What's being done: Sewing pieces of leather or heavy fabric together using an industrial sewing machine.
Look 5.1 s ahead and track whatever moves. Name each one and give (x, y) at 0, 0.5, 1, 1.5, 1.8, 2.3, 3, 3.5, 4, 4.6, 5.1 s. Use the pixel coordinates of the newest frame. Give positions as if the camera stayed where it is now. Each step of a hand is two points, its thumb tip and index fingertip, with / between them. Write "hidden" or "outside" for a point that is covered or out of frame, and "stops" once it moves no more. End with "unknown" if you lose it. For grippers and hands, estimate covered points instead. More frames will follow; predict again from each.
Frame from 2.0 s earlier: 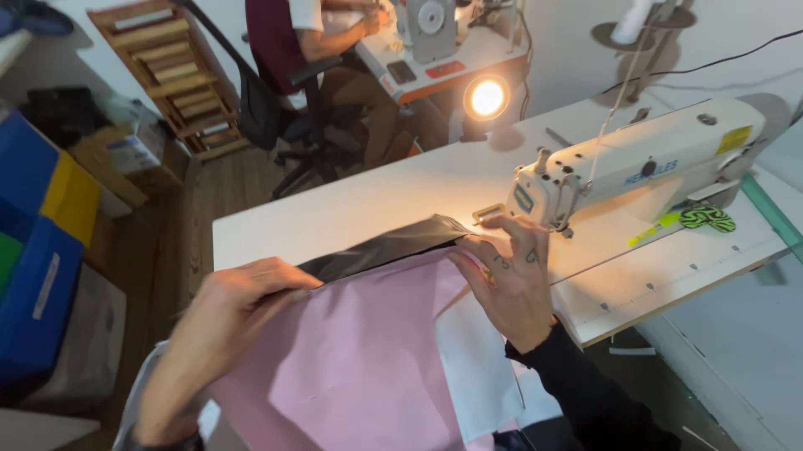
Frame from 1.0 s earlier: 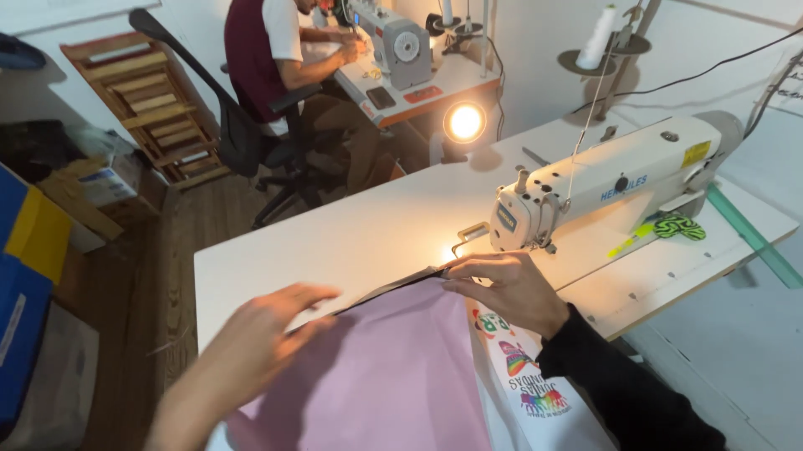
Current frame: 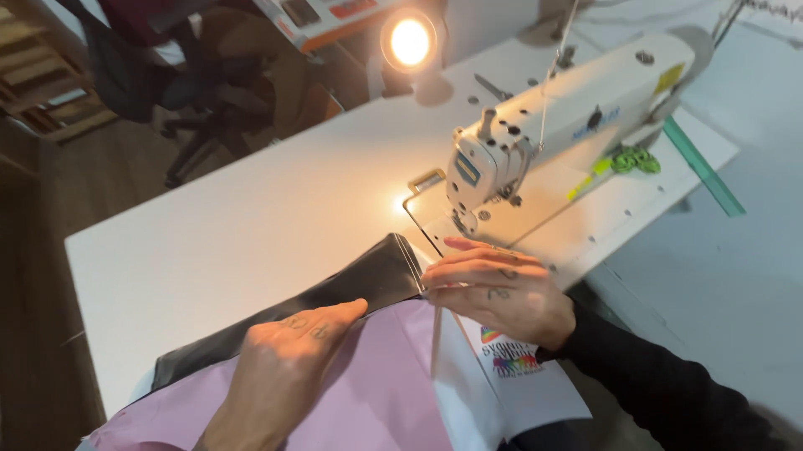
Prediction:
pink, white and black fabric bag: (370, 376) (374, 378) (372, 379) (337, 401) (348, 385) (375, 369) (373, 380) (374, 386) (370, 385) (368, 384) (401, 353)
left hand: (345, 329)/(356, 305) (351, 336)/(361, 313) (347, 328)/(358, 303) (275, 349)/(273, 327) (273, 356)/(273, 337) (311, 325)/(296, 277) (338, 301)/(337, 295) (375, 292)/(358, 261) (375, 285)/(370, 280) (392, 276)/(389, 267) (404, 283)/(400, 276)
right hand: (441, 300)/(433, 291) (438, 309)/(453, 324) (429, 307)/(420, 288) (424, 283)/(409, 265) (438, 268)/(428, 260) (429, 265)/(427, 252) (422, 266)/(421, 256) (417, 261)/(418, 251) (417, 266)/(413, 259) (410, 270)/(408, 262) (429, 283)/(422, 263)

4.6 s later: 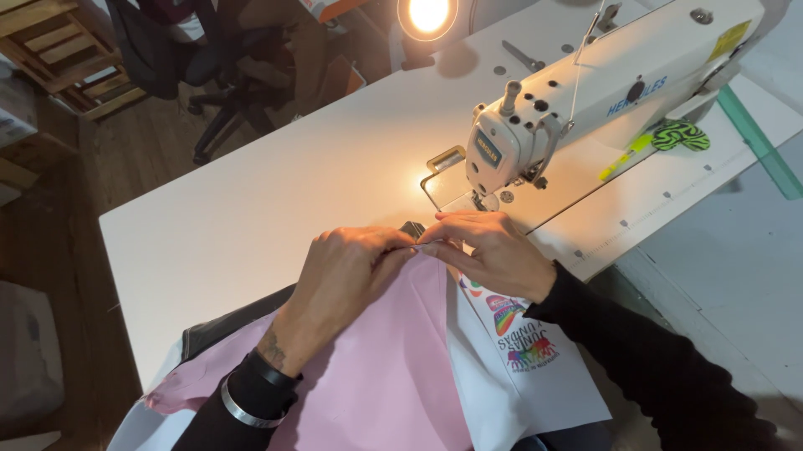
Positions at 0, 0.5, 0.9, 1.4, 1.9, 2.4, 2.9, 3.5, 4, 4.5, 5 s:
pink, white and black fabric bag: (383, 363) (417, 333) (432, 305) (428, 297) (380, 342) (371, 363) (372, 365) (365, 358) (362, 361) (360, 366) (367, 363)
right hand: (427, 248)/(426, 240) (448, 262)/(441, 242) (738, 152)/(743, 142) (698, 134)/(698, 131) (494, 260)/(499, 250) (426, 258)/(423, 250) (430, 256)/(423, 242) (425, 247)/(435, 246) (416, 248)/(427, 251) (420, 246)/(428, 251) (419, 243)/(424, 244)

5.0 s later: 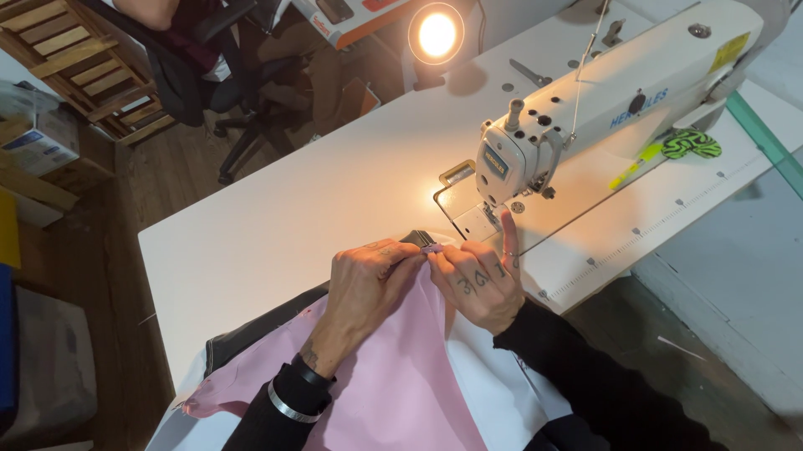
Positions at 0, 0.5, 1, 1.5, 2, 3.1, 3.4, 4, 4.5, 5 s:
pink, white and black fabric bag: (389, 370) (383, 370) (420, 320) (400, 312) (400, 309) (415, 310) (416, 321) (394, 365) stops
left hand: (418, 258)/(418, 252) (415, 257)/(412, 253) (399, 269)/(394, 255) (341, 306)/(360, 273) (350, 298)/(369, 267) (371, 297)/(380, 270) (383, 291)/(384, 272) (408, 254)/(404, 249) stops
right hand: (435, 255)/(440, 256) (439, 260)/(435, 247) (692, 190)/(697, 187) (722, 154)/(717, 155) (729, 151)/(731, 141) (726, 147)/(724, 143) (744, 129)/(745, 124) (436, 268)/(439, 260) (435, 267)/(432, 257) (435, 263)/(437, 254)

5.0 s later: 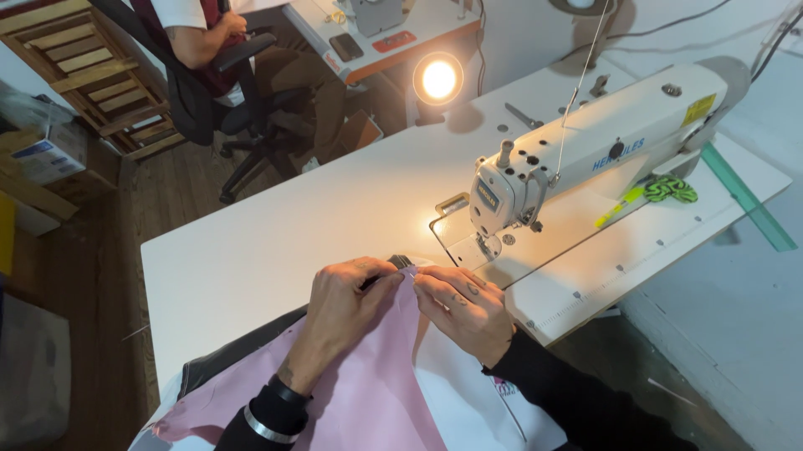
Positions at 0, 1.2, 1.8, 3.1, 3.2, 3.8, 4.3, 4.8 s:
pink, white and black fabric bag: (370, 382) (364, 382) (352, 400) (359, 371) (357, 377) (346, 388) (360, 408) (331, 390)
left hand: (399, 276)/(396, 270) (401, 270)/(396, 257) (393, 277)/(401, 273) (402, 281)/(409, 275) (404, 284)/(409, 279) (392, 281)/(400, 271) (84, 432)/(76, 420) (166, 407)/(160, 418)
right hand: (420, 287)/(422, 279) (415, 276)/(420, 268) (421, 278)/(429, 277) (422, 285)/(420, 272) (423, 288)/(421, 274) (425, 286)/(414, 273) (468, 309)/(458, 284) (484, 259)/(480, 252)

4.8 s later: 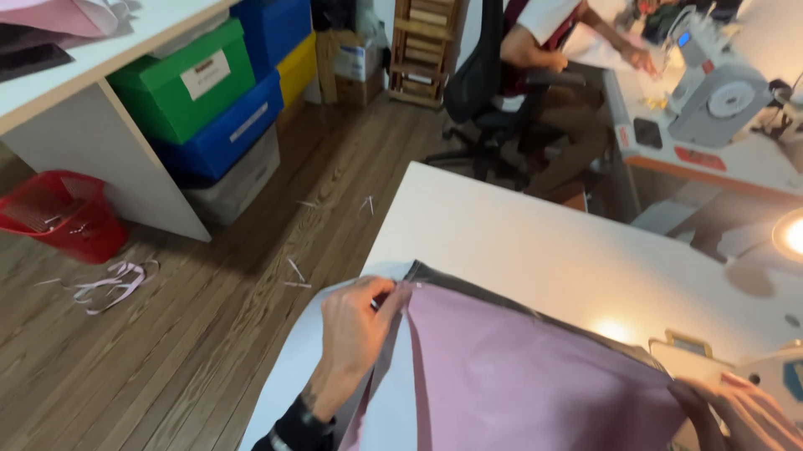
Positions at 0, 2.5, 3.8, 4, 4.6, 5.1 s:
pink, white and black fabric bag: (489, 376) (506, 342) (474, 335) (477, 342) (489, 354) (513, 392)
right hand: (690, 389)/(691, 379) (507, 322)/(518, 285) (487, 294)/(491, 286) (486, 301)/(490, 290) (502, 310)/(507, 306) (537, 368)/(535, 317)

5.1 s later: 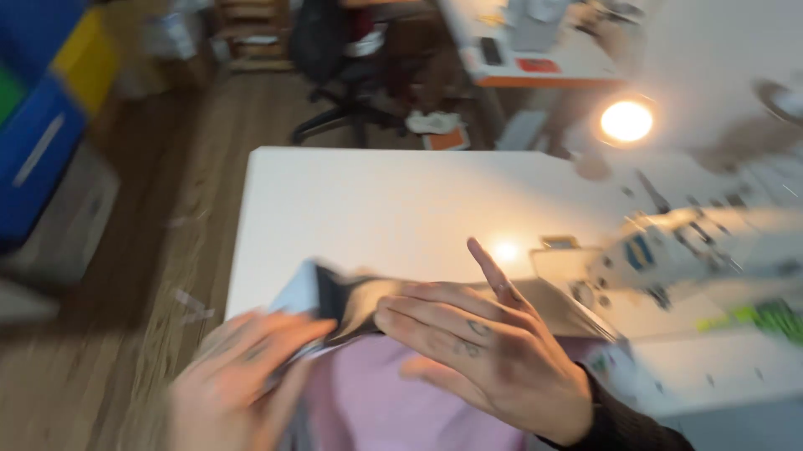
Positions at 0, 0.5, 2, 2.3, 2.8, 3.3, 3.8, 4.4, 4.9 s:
pink, white and black fabric bag: (401, 395) (410, 375) (394, 393) (401, 387) (402, 404) (385, 407) (358, 406) (362, 414) (363, 415)
left hand: (304, 364)/(311, 327) (518, 340)/(532, 336) (265, 320)/(261, 306) (310, 336)/(290, 283) (313, 328)/(319, 317) (312, 327)/(317, 314) (276, 329)/(277, 317) (278, 329)/(285, 319) (288, 325)/(288, 318)
right hand: (410, 373)/(388, 327) (583, 346)/(593, 315) (545, 305)/(540, 286) (551, 312)/(546, 295) (548, 320)/(540, 297) (394, 326)/(393, 309) (396, 315)/(399, 311) (333, 322)/(342, 309) (333, 319)/(340, 313)

